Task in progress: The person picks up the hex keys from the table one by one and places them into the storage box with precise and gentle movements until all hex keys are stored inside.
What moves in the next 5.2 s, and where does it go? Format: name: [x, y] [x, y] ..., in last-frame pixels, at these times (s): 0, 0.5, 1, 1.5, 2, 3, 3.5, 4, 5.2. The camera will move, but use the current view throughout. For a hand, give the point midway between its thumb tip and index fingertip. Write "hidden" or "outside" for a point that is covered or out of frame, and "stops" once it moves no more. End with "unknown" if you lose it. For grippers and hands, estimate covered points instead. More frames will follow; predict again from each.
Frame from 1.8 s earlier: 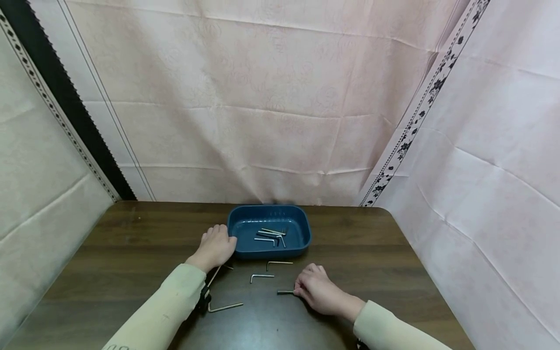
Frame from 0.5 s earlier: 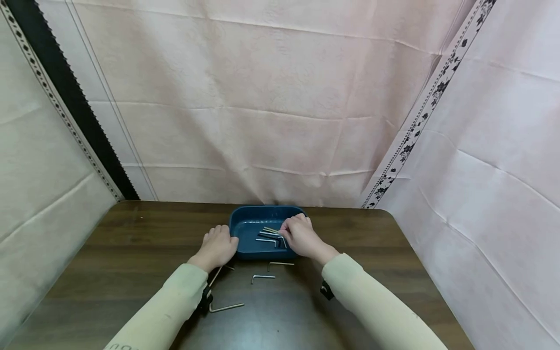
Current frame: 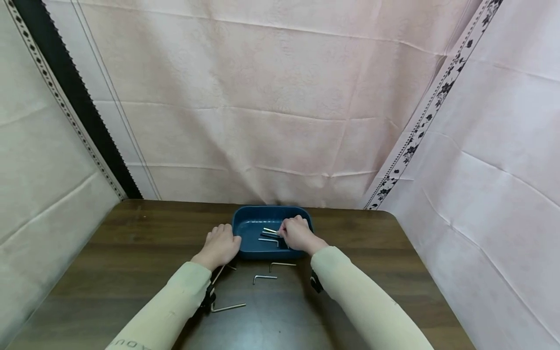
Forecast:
metal hex key: [273, 232] [267, 238] stops
metal hex key: [283, 264] [283, 264] [283, 264] [283, 264] [283, 264] [277, 271] [279, 274] [284, 262] [281, 225]
right hand: [277, 234] [274, 241] [273, 242] [287, 238] [292, 267] [285, 275] [288, 277] [292, 265] [286, 229]

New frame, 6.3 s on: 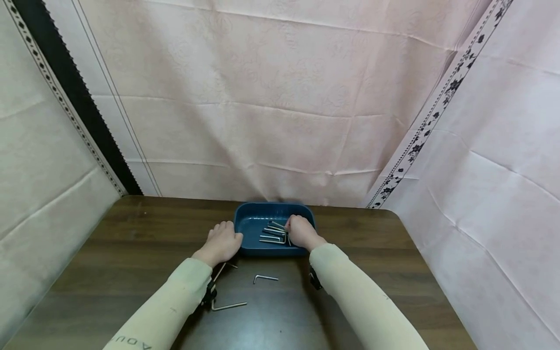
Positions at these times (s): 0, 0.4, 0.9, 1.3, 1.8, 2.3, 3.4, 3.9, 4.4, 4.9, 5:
metal hex key: [265, 277] [265, 277] [265, 277] [265, 277] [265, 277] [265, 277] [271, 280] [278, 254] [281, 224] [276, 224] [277, 224]
right hand: [285, 228] [285, 226] [275, 232] [272, 255] [268, 275] [267, 276] [275, 282] [284, 257] [286, 230] [281, 230] [281, 230]

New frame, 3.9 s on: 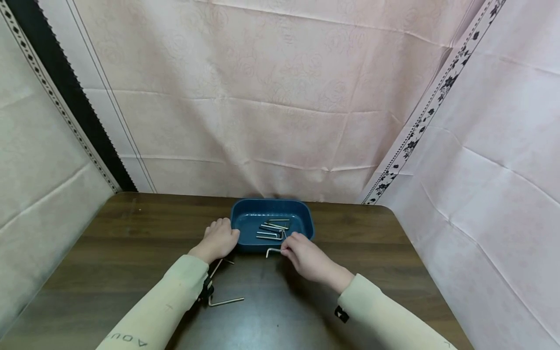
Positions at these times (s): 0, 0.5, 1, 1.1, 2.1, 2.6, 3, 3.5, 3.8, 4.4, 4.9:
metal hex key: [275, 250] [278, 220] [273, 221] [273, 220] [273, 231] [274, 231] [275, 235] [275, 235] hidden hidden hidden
left hand: [232, 228] [232, 228] [232, 229] [231, 229] [232, 228] [232, 229] [232, 227] [224, 247] [215, 280] [216, 299] [215, 304]
right hand: [280, 253] [283, 227] [277, 226] [278, 227] [278, 232] [278, 232] [286, 223] [308, 229] stops

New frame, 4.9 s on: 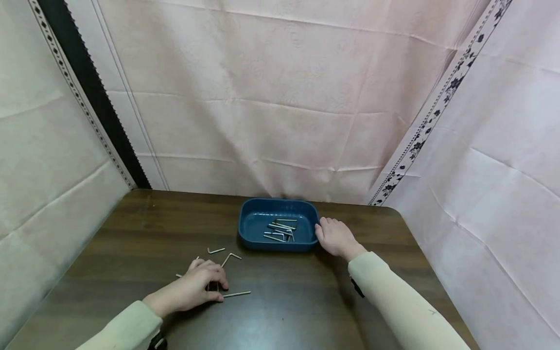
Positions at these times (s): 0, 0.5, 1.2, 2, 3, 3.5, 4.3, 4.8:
metal hex key: [234, 295] [238, 293] [243, 280] [264, 234] [269, 237] [271, 239] [261, 246] [261, 246]
left hand: [223, 295] [226, 295] [229, 283] [253, 239] [259, 236] [262, 238] [224, 252] [225, 264]

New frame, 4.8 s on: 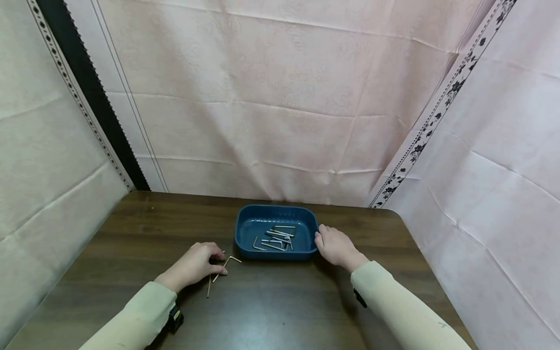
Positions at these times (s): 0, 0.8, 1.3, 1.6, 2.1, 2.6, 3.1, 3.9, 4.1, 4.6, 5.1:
metal hex key: [223, 266] [229, 270] [229, 264] [225, 254] [233, 237] [245, 231] [271, 229] [281, 240] [280, 241] [265, 245] [265, 245]
left hand: [225, 267] [220, 271] [221, 265] [218, 255] [226, 239] [238, 234] [264, 232] [272, 239] [271, 239] [248, 233] [215, 246]

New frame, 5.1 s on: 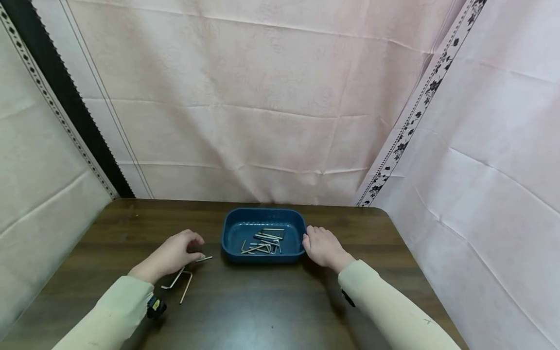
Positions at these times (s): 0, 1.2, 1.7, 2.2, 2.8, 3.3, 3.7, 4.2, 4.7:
small metal hex key: [205, 259] [205, 258] [201, 252] [201, 232] [225, 223] [256, 229] [262, 233] stops
left hand: [202, 251] [197, 261] [194, 254] [194, 235] [219, 219] [251, 227] [256, 234] [254, 235] [238, 232]

